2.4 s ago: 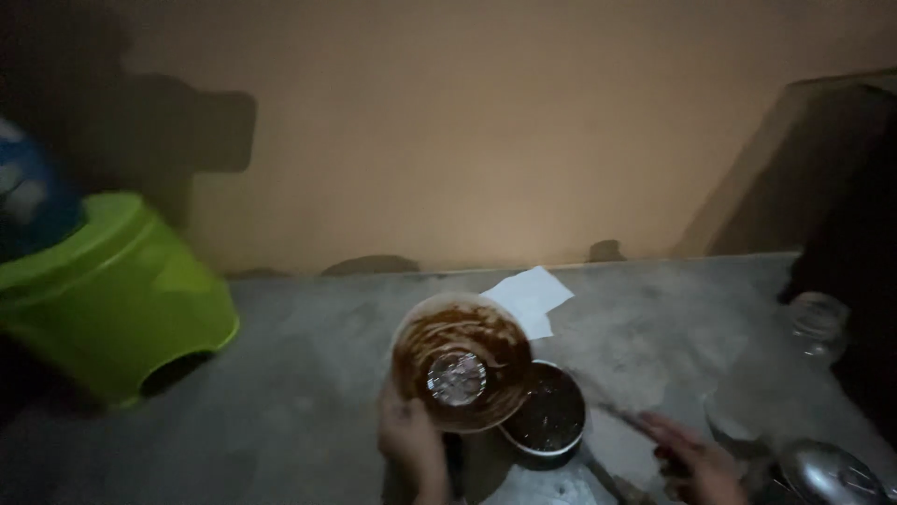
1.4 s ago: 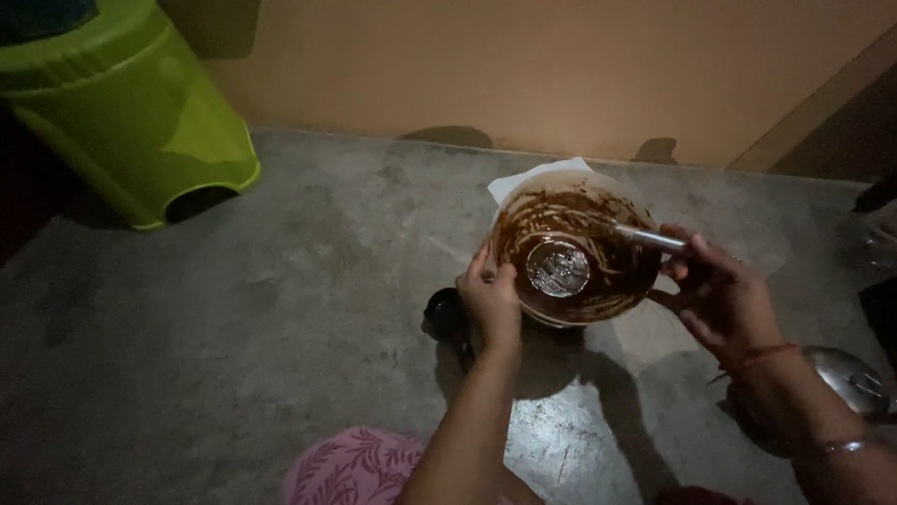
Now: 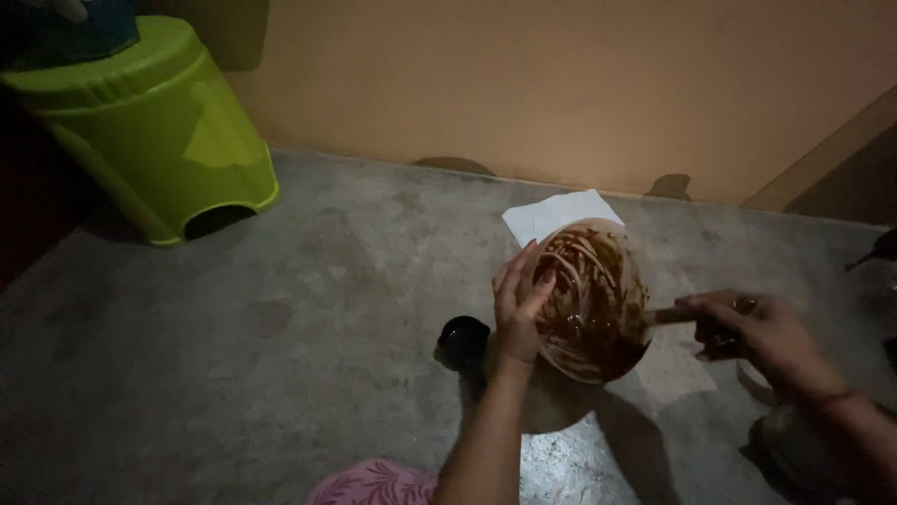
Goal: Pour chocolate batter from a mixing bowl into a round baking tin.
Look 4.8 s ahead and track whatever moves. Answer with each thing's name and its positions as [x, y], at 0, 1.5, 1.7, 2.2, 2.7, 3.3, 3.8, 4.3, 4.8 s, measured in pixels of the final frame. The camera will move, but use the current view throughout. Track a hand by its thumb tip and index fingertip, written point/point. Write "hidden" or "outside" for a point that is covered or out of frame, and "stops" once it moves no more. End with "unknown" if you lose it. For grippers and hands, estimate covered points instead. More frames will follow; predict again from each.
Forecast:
translucent plastic mixing bowl: [590, 300] [598, 309] [593, 308] [594, 310] [590, 305] [573, 291] [571, 293] [570, 291] [570, 281]
metal whisk: [650, 318] [636, 333] [622, 299] [625, 331] [638, 289] [580, 338] [579, 356] [604, 315] [616, 256]
left hand: [544, 278]/[530, 243] [535, 279]/[533, 253] [549, 279]/[543, 247] [560, 286]/[546, 246] [559, 287]/[544, 246] [551, 274]/[528, 239] [553, 279]/[533, 237] [551, 285]/[527, 240] [549, 274]/[535, 225]
right hand: [712, 297]/[696, 293] [658, 353]/[641, 325] [638, 329]/[633, 310] [671, 345]/[641, 320] [686, 329]/[669, 305] [626, 395]/[621, 372] [612, 405]/[609, 383] [649, 359]/[639, 330] [672, 271]/[647, 248]

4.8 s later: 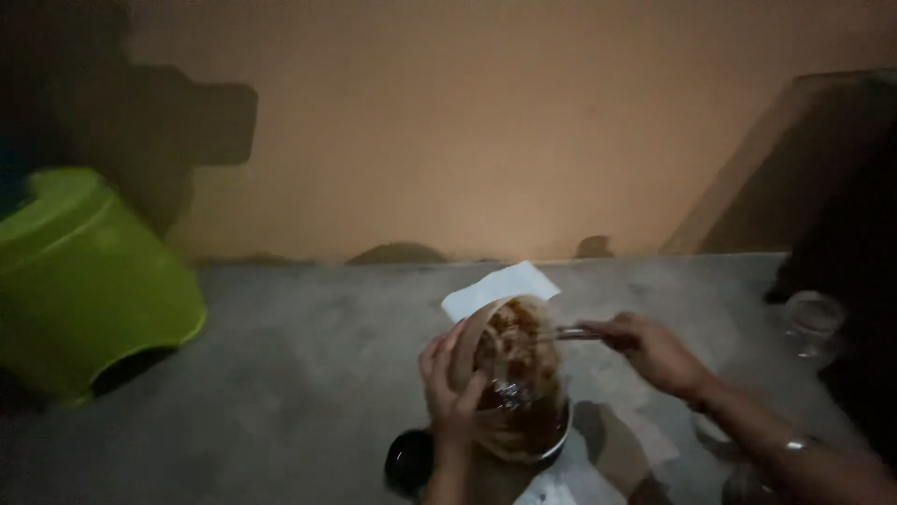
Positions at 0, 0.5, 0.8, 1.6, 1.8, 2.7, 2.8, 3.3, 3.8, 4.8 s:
translucent plastic mixing bowl: [507, 379] [501, 358] [499, 355] [498, 346] [501, 349] [496, 354] [495, 354] [498, 355] [497, 351] [486, 354]
metal whisk: [555, 334] [545, 342] [522, 346] [496, 410] [498, 415] [521, 417] [503, 428] [520, 416] [520, 431] [504, 412]
left hand: [485, 375]/[463, 325] [482, 356]/[463, 309] [483, 351]/[461, 308] [484, 360]/[464, 307] [485, 364]/[464, 310] [481, 366]/[460, 313] [480, 366]/[460, 312] [483, 363]/[461, 312] [483, 366]/[460, 310] [481, 370]/[455, 320]
right hand: [610, 343]/[582, 322] [575, 342]/[551, 335] [563, 351]/[534, 338] [542, 450]/[529, 431] [537, 459]/[538, 436] [565, 468]/[565, 444] [551, 473]/[544, 451] [551, 471]/[546, 440] [560, 473]/[551, 445] [519, 460]/[512, 420]

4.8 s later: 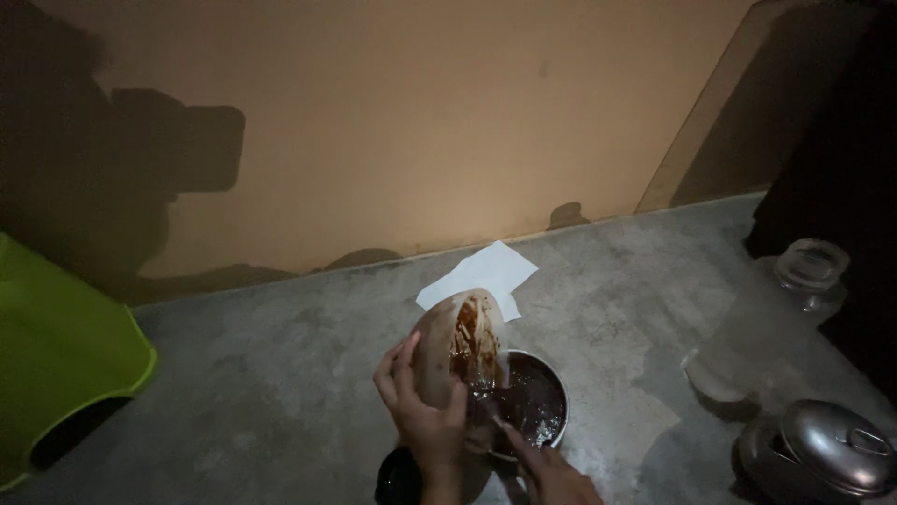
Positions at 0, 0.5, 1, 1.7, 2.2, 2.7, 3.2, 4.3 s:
translucent plastic mixing bowl: [460, 368] [458, 365] [455, 362] [457, 365] [454, 363] [452, 362] [454, 363] [404, 373]
metal whisk: [495, 417] [487, 420] [500, 426] [491, 416] [508, 415] [538, 407] [544, 408] [574, 430]
left hand: [457, 386]/[418, 336] [451, 386]/[411, 339] [450, 381]/[409, 337] [452, 385]/[411, 337] [449, 381]/[405, 335] [448, 379]/[403, 335] [453, 380]/[403, 342] [361, 414]/[339, 410]
right hand: [518, 466]/[504, 424] [512, 469]/[496, 419] [532, 476]/[514, 430] [524, 471]/[504, 427] [539, 466]/[524, 414] [549, 473]/[547, 413] [564, 475]/[556, 418] [607, 475]/[591, 434]

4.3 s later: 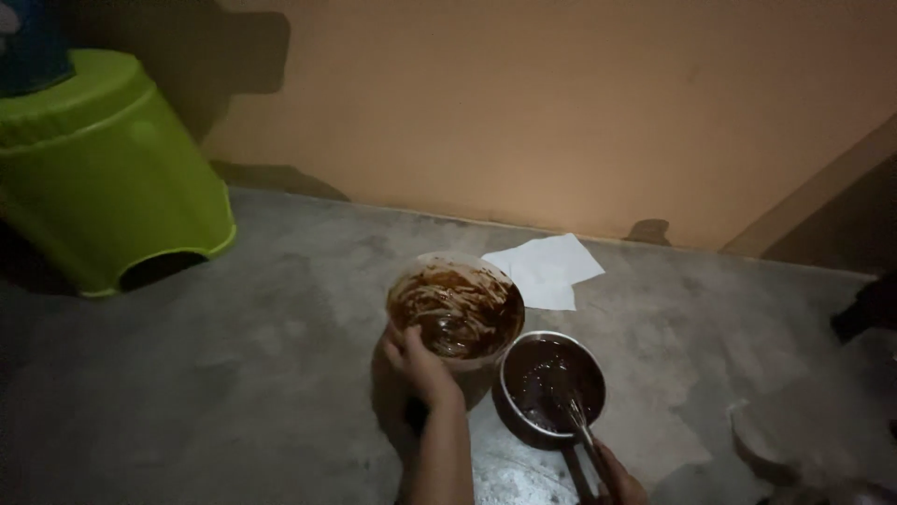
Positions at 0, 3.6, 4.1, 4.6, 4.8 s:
metal whisk: [582, 426] [515, 286] [498, 298] stops
round metal baking tin: [552, 384] hidden [545, 372] [561, 377] [583, 346]
right hand: [599, 476]/[596, 435] [539, 296]/[551, 296] [604, 371]/[597, 362] [620, 373]/[617, 363] [649, 345]/[644, 336]

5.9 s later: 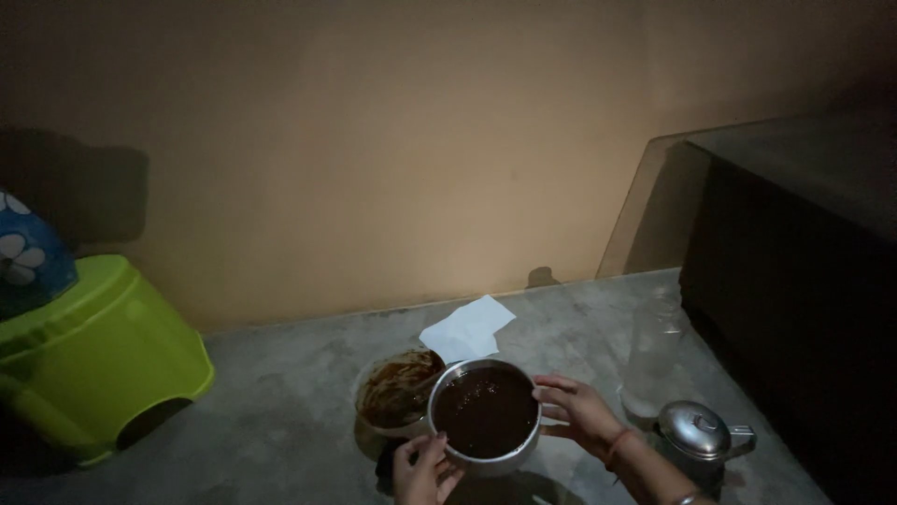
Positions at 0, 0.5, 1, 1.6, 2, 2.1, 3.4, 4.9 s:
translucent plastic mixing bowl: [398, 393] [398, 393] [398, 393] [398, 393] [398, 393] [398, 393] [413, 431] [470, 446]
metal whisk: [418, 384] [418, 384] [418, 384] [418, 384] [418, 384] [418, 384] [412, 432] [472, 400]
round metal baking tin: [485, 411] [456, 372] [444, 359] [469, 415] [452, 403] [453, 416] [407, 424] [407, 424]
left hand: [438, 438]/[426, 446] [441, 386]/[431, 372] [438, 387]/[435, 373] [463, 437]/[457, 422] [460, 433]/[453, 420] [463, 448]/[456, 441] [408, 472]/[424, 477] [435, 468]/[433, 479]
right hand: [538, 392]/[531, 384] [525, 352]/[520, 344] [518, 354]/[516, 348] [542, 420]/[541, 417] [529, 406]/[525, 404] [521, 409]/[520, 413] [435, 449]/[445, 417] [507, 413]/[475, 401]

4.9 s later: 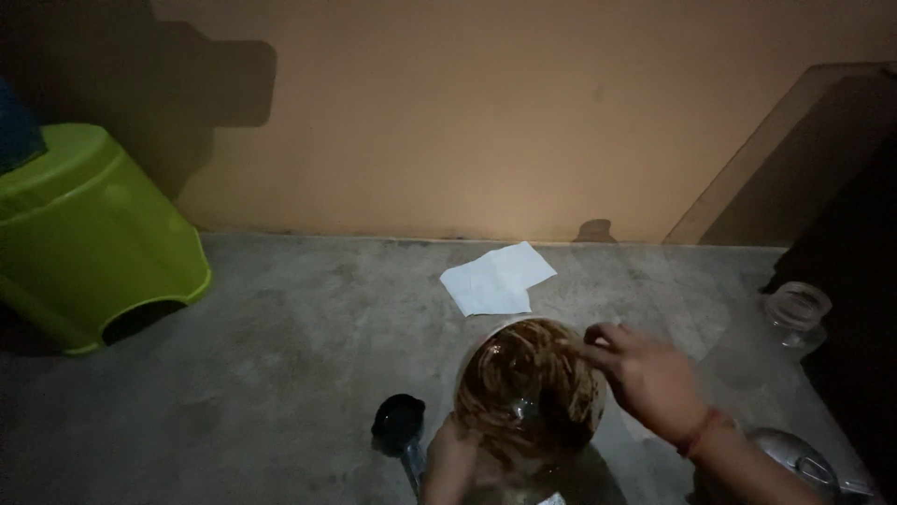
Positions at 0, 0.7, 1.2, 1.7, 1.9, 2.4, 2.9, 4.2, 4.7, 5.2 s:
translucent plastic mixing bowl: [530, 393] [528, 387] [514, 387] [511, 367] [515, 368] [513, 367] [514, 367] [511, 341] [545, 339] [578, 338]
metal whisk: [566, 346] [566, 349] [557, 372] [551, 369] [529, 368] [554, 370] [517, 372] [516, 395] [566, 353] [574, 359]
left hand: [481, 408]/[474, 416] [472, 411]/[462, 402] [465, 408]/[447, 400] [455, 402]/[441, 392] [459, 404]/[439, 387] [454, 415]/[433, 386] [455, 413]/[431, 373] [440, 405]/[413, 384] [458, 410]/[435, 361] [467, 404]/[446, 357]
right hand: [600, 369]/[558, 345] [605, 371]/[564, 354] [600, 388]/[559, 362] [583, 386]/[558, 366] [573, 402]/[540, 372] [583, 396]/[560, 365] [566, 403]/[529, 366] [535, 454]/[526, 397] [596, 392]/[575, 354] [606, 386]/[582, 361]

